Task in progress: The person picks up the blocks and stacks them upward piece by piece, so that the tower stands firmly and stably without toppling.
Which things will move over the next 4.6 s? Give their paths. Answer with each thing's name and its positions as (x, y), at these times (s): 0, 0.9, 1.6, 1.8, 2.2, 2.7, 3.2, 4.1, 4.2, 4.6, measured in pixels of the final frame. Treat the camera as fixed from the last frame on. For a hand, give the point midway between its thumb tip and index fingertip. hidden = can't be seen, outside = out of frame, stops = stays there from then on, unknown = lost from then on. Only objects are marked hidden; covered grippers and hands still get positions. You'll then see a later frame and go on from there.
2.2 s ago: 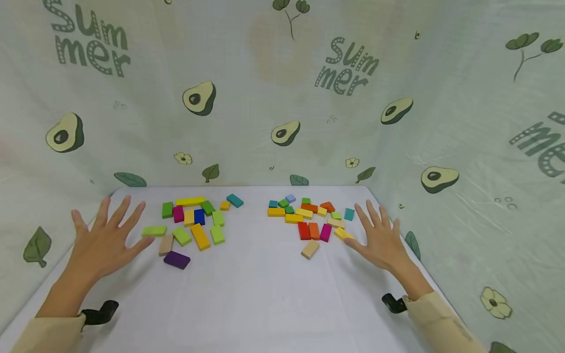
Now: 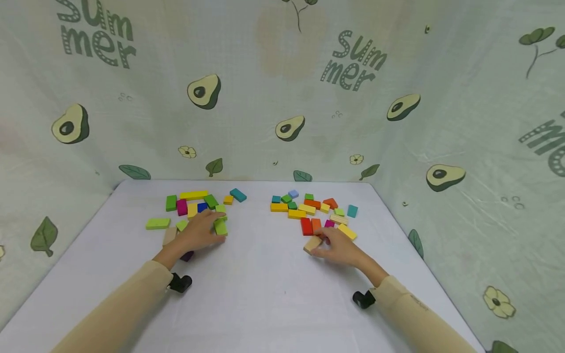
lime green block: (221, 227) (227, 234) (236, 241) (240, 244) (244, 246) stops
natural wood block: (313, 244) (310, 246) (301, 246) (294, 246) (277, 247) (262, 246) (260, 245) stops
left hand: (224, 228) (228, 236) (238, 245) (241, 247) (246, 249) (249, 249) stops
right hand: (314, 246) (311, 248) (301, 249) (294, 249) (276, 250) (261, 249) (259, 249) (256, 248) (256, 248) (268, 243)

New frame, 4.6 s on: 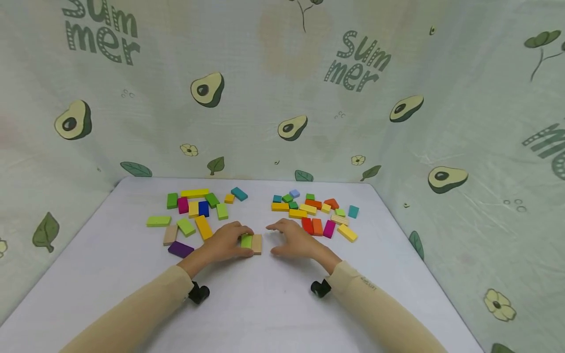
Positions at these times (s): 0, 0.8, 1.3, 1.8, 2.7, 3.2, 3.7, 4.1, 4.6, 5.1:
red block: (307, 226) (307, 227) (300, 233) (287, 242) (266, 244) stops
orange block: (318, 227) (318, 227) (318, 227) (318, 227) (318, 227) (318, 227) (317, 227) (317, 227) (315, 231) (291, 241)
right hand: (269, 243) (308, 230) (300, 237) (286, 245) (264, 248) (263, 248) (293, 235) (316, 228) (314, 233) (290, 245)

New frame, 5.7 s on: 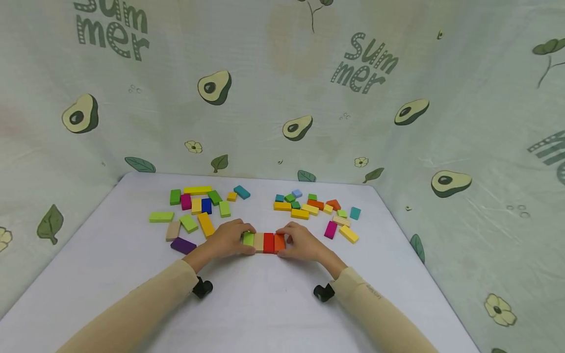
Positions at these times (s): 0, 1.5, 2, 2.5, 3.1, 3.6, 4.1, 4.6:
lime green block: (224, 209) (224, 209) (225, 211) (230, 212) (244, 217) (264, 224) (274, 229) (273, 229)
left hand: (255, 246) (237, 216) (227, 217) (229, 214) (243, 219) (264, 225) (273, 230) (273, 229)

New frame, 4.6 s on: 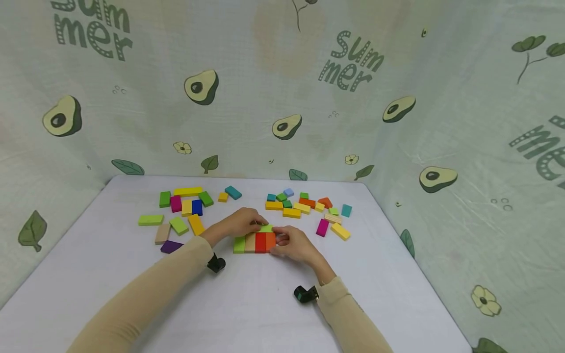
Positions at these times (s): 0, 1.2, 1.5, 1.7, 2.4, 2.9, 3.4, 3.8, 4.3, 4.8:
dark blue block: (197, 207) (197, 207) (197, 207) (197, 207) (199, 211) (209, 214) (212, 215) (218, 216) (232, 221) (244, 227)
left hand: (265, 229) (250, 222) (222, 215) (210, 215) (200, 213) (209, 213) (213, 217) (217, 217) (231, 223) (243, 229)

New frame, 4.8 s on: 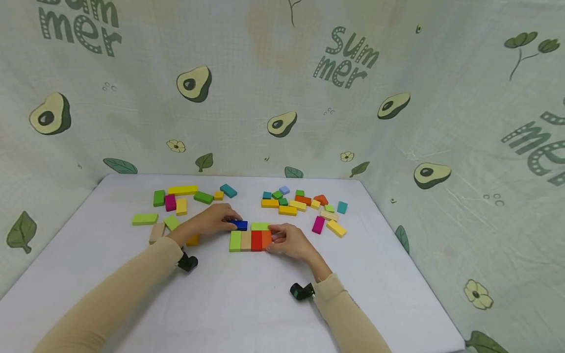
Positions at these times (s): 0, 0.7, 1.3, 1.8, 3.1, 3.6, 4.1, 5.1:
dark purple block: hidden hidden hidden hidden (169, 248) (173, 253) (197, 256) (250, 255)
left hand: (239, 227) (242, 227) (242, 228) (239, 225) (169, 253) (172, 258) (197, 262) (253, 259)

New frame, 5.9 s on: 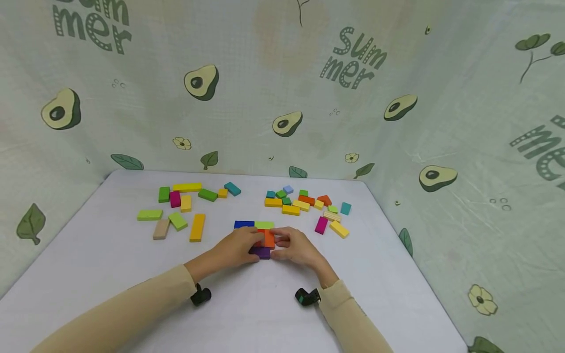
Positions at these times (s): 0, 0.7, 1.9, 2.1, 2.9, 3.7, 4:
left hand: (262, 258) (261, 258) (264, 258) (264, 258) (240, 237) (180, 229) (178, 227)

